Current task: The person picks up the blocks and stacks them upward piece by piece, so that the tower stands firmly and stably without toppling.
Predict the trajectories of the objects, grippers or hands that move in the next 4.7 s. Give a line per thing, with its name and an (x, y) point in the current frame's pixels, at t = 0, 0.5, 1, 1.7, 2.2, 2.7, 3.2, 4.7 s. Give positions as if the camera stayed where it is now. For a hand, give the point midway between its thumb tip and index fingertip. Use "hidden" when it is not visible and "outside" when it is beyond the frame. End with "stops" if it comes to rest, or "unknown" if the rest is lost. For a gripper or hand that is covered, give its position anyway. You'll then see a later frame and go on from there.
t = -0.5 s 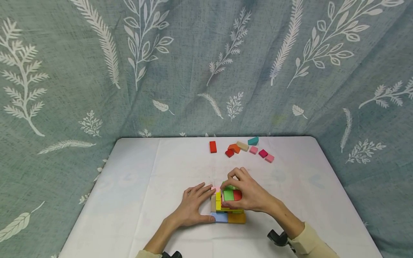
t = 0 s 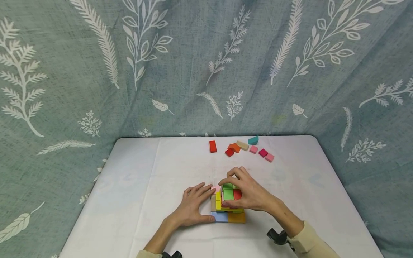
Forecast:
light pink square block: (270, 158) (270, 158) (270, 158) (270, 158) (265, 158) (246, 163) (237, 179) (238, 183)
right hand: (214, 195) (223, 181) (252, 156) (260, 157) (255, 157) (235, 165) (228, 179) (250, 153)

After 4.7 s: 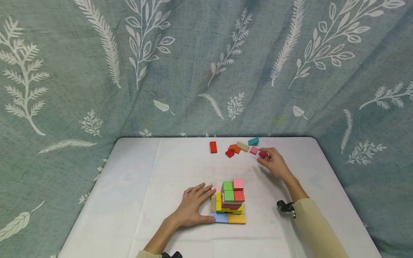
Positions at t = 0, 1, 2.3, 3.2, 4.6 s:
magenta square block: (263, 154) (255, 152) (229, 183) stops
right hand: (251, 154) (246, 152) (219, 184) (230, 163) (246, 151)

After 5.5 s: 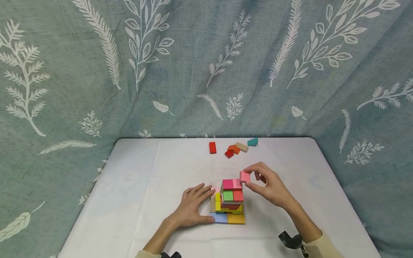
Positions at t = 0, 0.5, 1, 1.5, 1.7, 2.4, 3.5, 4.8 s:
light pink square block: (245, 176) (240, 194) stops
red square block: (229, 154) (229, 154) (229, 154) (229, 154) (229, 154) (229, 154) (230, 149) (229, 193)
right hand: (237, 178) (232, 194) (230, 196) (232, 190) (236, 175) (224, 155) (223, 150) (221, 194)

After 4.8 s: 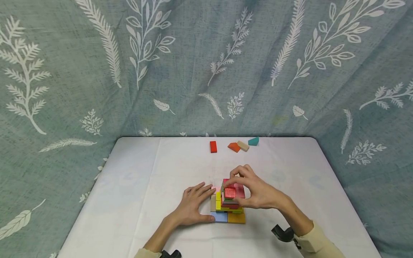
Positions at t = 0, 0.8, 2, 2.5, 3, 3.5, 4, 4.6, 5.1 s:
natural wood rectangular block: (243, 145) (243, 145) (243, 145) (243, 146) (245, 143) (237, 155) (234, 180) stops
right hand: (222, 193) (221, 194) (237, 147) (238, 147) (240, 144) (234, 158) (232, 180) stops

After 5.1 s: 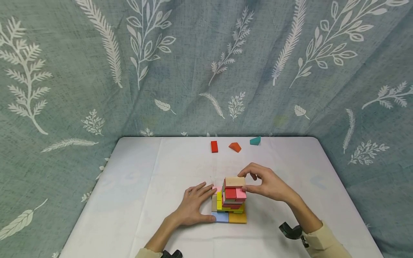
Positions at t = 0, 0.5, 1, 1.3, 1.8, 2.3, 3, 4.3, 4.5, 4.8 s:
red rectangular block: (214, 146) (214, 146) (214, 146) (214, 146) (214, 146) (214, 146) (213, 145) (233, 151) (237, 166) (240, 183)
right hand: (232, 183) (232, 182) (226, 159) (216, 153) (211, 149) (208, 147) (207, 147) (233, 153) (237, 168) (240, 184)

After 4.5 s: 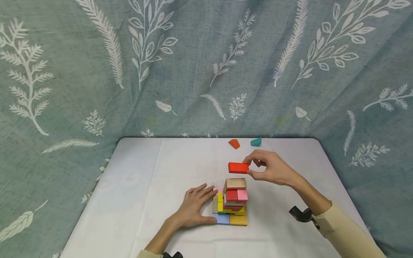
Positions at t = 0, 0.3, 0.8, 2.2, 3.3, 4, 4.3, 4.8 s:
red rectangular block: (239, 168) (242, 185) (241, 194) (237, 193) stops
right hand: (238, 169) (241, 185) (240, 194) (242, 156) (229, 146) (225, 145) (227, 146) (230, 149)

